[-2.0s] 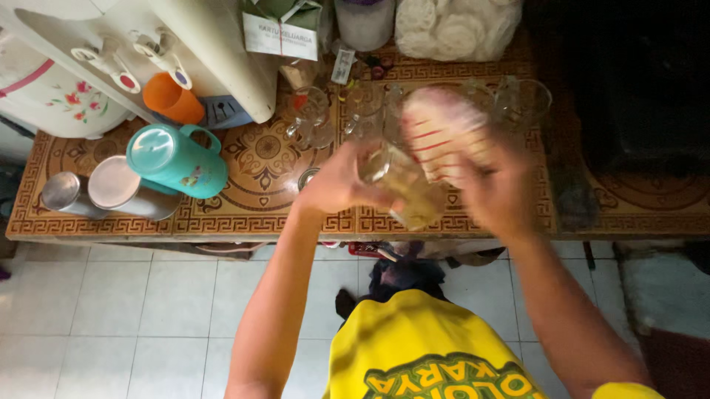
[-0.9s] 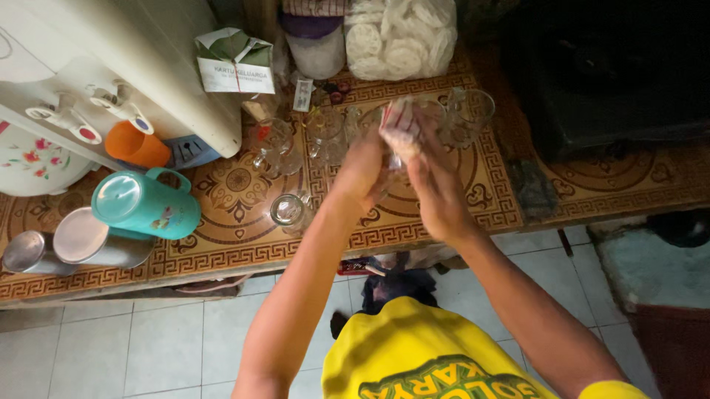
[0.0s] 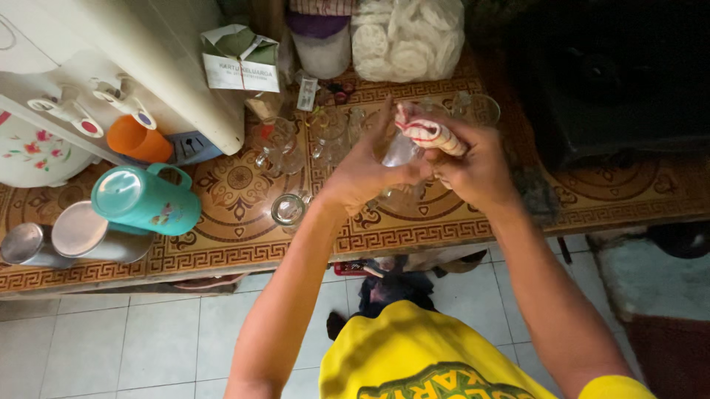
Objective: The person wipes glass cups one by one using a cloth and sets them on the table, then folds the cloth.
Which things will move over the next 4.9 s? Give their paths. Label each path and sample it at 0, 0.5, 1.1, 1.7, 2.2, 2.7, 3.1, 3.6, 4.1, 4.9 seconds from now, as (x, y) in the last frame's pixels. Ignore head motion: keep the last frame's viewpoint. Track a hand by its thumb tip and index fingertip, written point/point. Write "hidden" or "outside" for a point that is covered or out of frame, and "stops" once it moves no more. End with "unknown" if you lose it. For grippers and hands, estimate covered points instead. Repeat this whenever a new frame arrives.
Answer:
clear square drinking glass: (403, 161) (399, 164) (386, 176) (379, 171) (383, 189) (379, 179) (389, 168) (384, 181) (374, 184) (371, 190)
red and white checked cloth: (430, 134) (415, 122) (393, 153) (399, 165) (392, 163) (386, 154) (419, 133) (420, 152) (420, 163) (420, 166)
left hand: (424, 171)/(390, 102) (386, 126)/(414, 126) (355, 116)/(399, 129) (369, 141)/(395, 138) (375, 141)/(400, 141) (363, 135)/(398, 137) (423, 190)/(363, 89) (416, 211)/(359, 90) (403, 208)/(356, 93) (387, 200)/(358, 103)
right hand: (427, 157)/(417, 117) (412, 140)/(398, 117) (401, 181)/(391, 149) (406, 197)/(391, 164) (386, 182)/(372, 157) (390, 177)/(374, 149) (418, 146)/(405, 150) (418, 159)/(409, 153) (428, 167)/(410, 159) (433, 166)/(401, 160)

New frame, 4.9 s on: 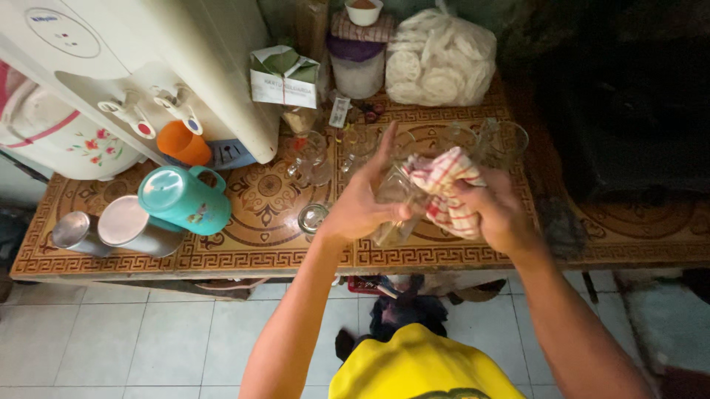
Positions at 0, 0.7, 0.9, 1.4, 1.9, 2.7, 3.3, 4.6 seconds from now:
clear square drinking glass: (397, 205) (400, 206) (405, 195) (395, 198) (406, 197) (393, 195) (401, 196) (416, 190)
red and white checked cloth: (447, 186) (414, 185) (418, 166) (408, 194) (418, 165) (399, 204) (413, 199) (459, 134)
left hand: (413, 216)/(391, 123) (372, 151)/(416, 173) (381, 150)/(418, 161) (382, 152)/(418, 160) (390, 159)/(416, 164) (385, 155)/(410, 168) (389, 148)/(413, 161) (440, 218)/(434, 174)
right hand: (460, 187)/(429, 179) (414, 204)/(398, 175) (429, 178)/(417, 161) (419, 210)/(411, 174) (422, 185)/(409, 152) (405, 222)/(390, 193) (410, 225)/(400, 201) (460, 141)/(445, 141)

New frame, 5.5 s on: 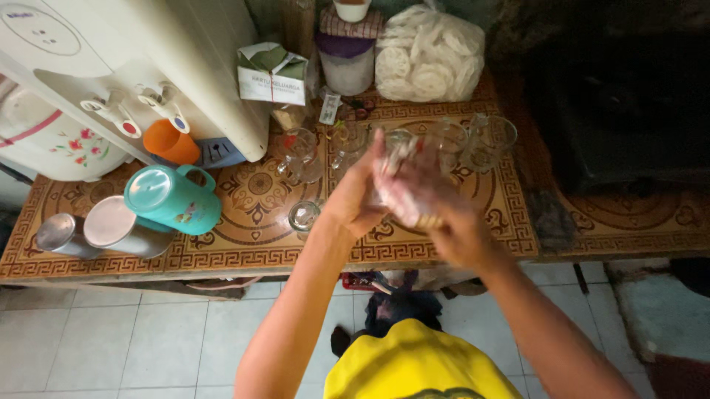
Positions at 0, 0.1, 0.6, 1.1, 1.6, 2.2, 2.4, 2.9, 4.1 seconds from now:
clear square drinking glass: (388, 183) (406, 185) (400, 183) (397, 182) (391, 171) (416, 157) (402, 177) (429, 164) (398, 186)
red and white checked cloth: (404, 186) (419, 151) (407, 151) (401, 137) (423, 123) (433, 120) (408, 150) (449, 147) (407, 164)
left hand: (374, 139)/(411, 156) (387, 142)/(419, 150) (384, 143)/(412, 156) (370, 138)/(403, 143) (361, 143)/(352, 127) (397, 121)/(390, 99) (375, 108)/(371, 91) (402, 121)/(437, 138) (390, 144)/(419, 153)
right hand: (413, 206)/(395, 183) (421, 184)/(411, 149) (410, 175)/(398, 149) (408, 159)/(409, 115) (426, 141)/(420, 131) (431, 132)/(413, 127) (427, 153)/(420, 132) (487, 125)/(435, 104) (418, 195)/(410, 168)

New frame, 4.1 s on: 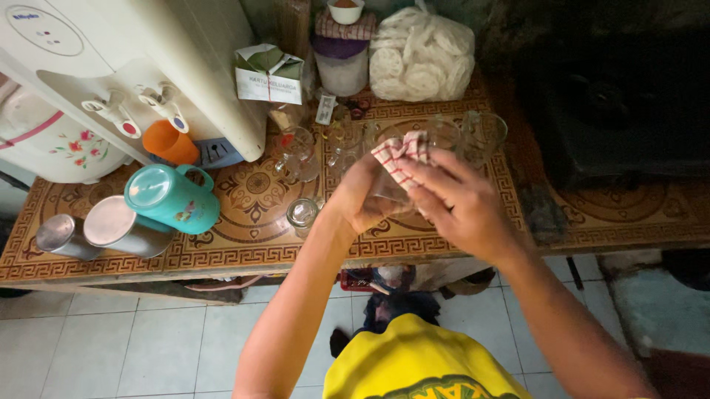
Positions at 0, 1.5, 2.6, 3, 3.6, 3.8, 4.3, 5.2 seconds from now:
clear square drinking glass: (394, 183) (401, 170) (390, 176) (395, 175) (401, 184) (391, 192) (391, 201) (397, 170)
red and white checked cloth: (402, 157) (412, 144) (414, 162) (413, 162) (407, 161) (411, 163) (419, 168) (445, 143)
left hand: (385, 142)/(414, 150) (428, 203)/(387, 97) (405, 197)/(401, 146) (408, 193)/(401, 160) (418, 202)/(411, 169) (414, 200)/(413, 155) (405, 196)/(420, 161) (382, 143)/(405, 142)
right hand: (412, 188)/(405, 162) (416, 146)/(408, 136) (412, 185)/(406, 161) (412, 177)/(411, 156) (408, 173)/(409, 152) (413, 176)/(412, 153) (418, 185)/(417, 160) (430, 147)/(449, 110)

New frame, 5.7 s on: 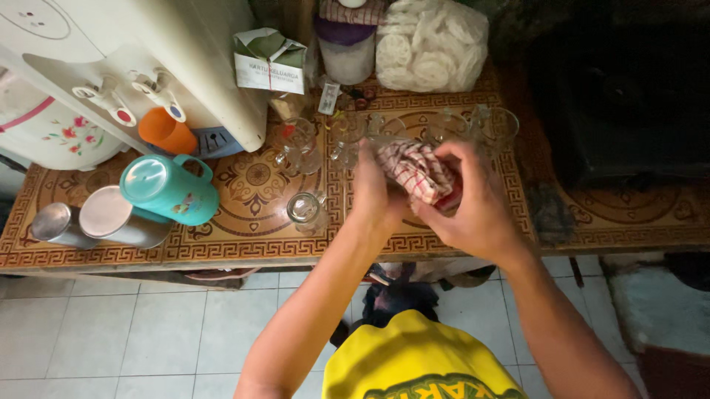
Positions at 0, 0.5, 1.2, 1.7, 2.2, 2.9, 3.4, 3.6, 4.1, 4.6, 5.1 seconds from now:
clear square drinking glass: (396, 172) (414, 159) (432, 143) (456, 147) (448, 143) (438, 150) (425, 150) (408, 147) (422, 144) (408, 151) (406, 149)
red and white checked cloth: (418, 171) (419, 167) (436, 150) (461, 156) (454, 153) (439, 161) (426, 157) (416, 153) (426, 147) (413, 157) (403, 155)
left hand: (366, 141)/(402, 141) (404, 144)/(385, 127) (425, 146)/(408, 106) (468, 139)/(428, 75) (441, 109)/(422, 86) (416, 105)/(419, 90) (412, 116)/(410, 93) (367, 101)/(379, 71) (404, 122)/(402, 89) (391, 110)/(378, 89) (385, 106)/(375, 97)
right hand: (419, 204)/(435, 154) (436, 171)/(428, 169) (464, 175)/(435, 153) (454, 176)/(457, 165) (447, 170)/(454, 162) (439, 173)/(440, 159) (437, 175)/(436, 162) (434, 178)/(438, 171) (439, 188)/(428, 166) (422, 191)/(415, 190) (423, 194)/(402, 164)

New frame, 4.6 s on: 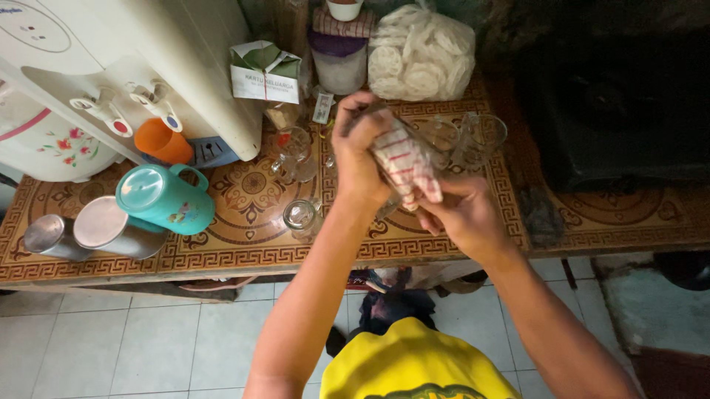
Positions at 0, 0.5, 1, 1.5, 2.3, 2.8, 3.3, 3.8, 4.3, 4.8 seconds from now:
clear square drinking glass: (402, 157) (400, 155) (390, 162) (393, 167) (401, 160) (376, 166) (390, 170) (334, 182) (270, 211) (306, 180)
red and white checked cloth: (406, 163) (397, 161) (389, 178) (394, 175) (403, 165) (468, 132) (418, 163) (366, 123) (286, 187) (315, 198)
left hand: (384, 119)/(371, 99) (379, 115)/(368, 106) (368, 115)/(360, 118) (373, 122)/(363, 123) (378, 120)/(370, 128) (347, 113)/(363, 134) (376, 131)/(381, 135) (333, 159)/(307, 138) (229, 181)/(254, 174) (250, 176)/(271, 174)
right hand: (415, 195)/(409, 195) (416, 199)/(396, 170) (402, 212)/(388, 168) (399, 217)/(388, 176) (408, 186)/(404, 175) (480, 136)/(463, 132) (419, 181)/(408, 163) (374, 137)/(373, 103) (315, 204)/(273, 170) (337, 221)/(314, 180)

